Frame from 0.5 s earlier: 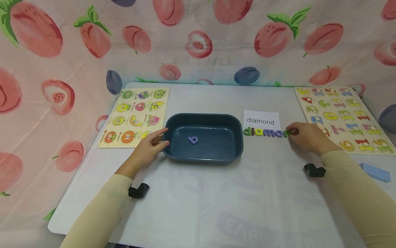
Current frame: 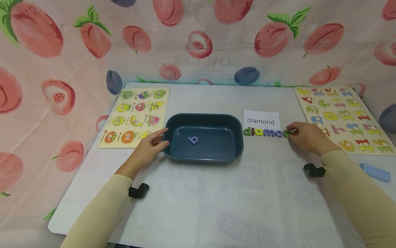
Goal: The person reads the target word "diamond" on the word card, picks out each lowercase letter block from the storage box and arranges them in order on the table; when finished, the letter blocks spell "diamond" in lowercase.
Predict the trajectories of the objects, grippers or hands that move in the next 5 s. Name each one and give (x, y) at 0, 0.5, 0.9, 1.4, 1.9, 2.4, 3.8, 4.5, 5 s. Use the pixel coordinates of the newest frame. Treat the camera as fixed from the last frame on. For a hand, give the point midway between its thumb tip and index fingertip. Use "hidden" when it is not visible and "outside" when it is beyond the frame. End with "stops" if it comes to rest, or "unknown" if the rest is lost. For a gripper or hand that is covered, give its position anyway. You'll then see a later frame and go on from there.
purple letter d block: (193, 140) (193, 140) (193, 140) (193, 140) (193, 140) (192, 139) (195, 140) (200, 139) (204, 140)
right hand: (287, 134) (268, 123) (231, 123) (205, 130) (198, 136) (194, 140) (194, 140) (199, 137) (205, 138)

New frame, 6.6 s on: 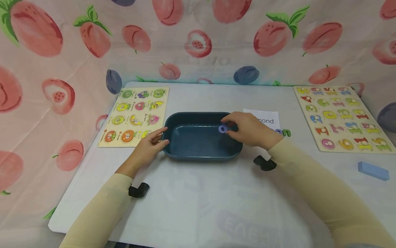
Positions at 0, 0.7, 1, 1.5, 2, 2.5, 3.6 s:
purple letter d block: (223, 129) (254, 121) (271, 122) (290, 126) (299, 130) (298, 132) (295, 132)
right hand: (226, 127) (257, 121) (272, 122) (291, 126) (300, 130) (300, 132) (297, 133)

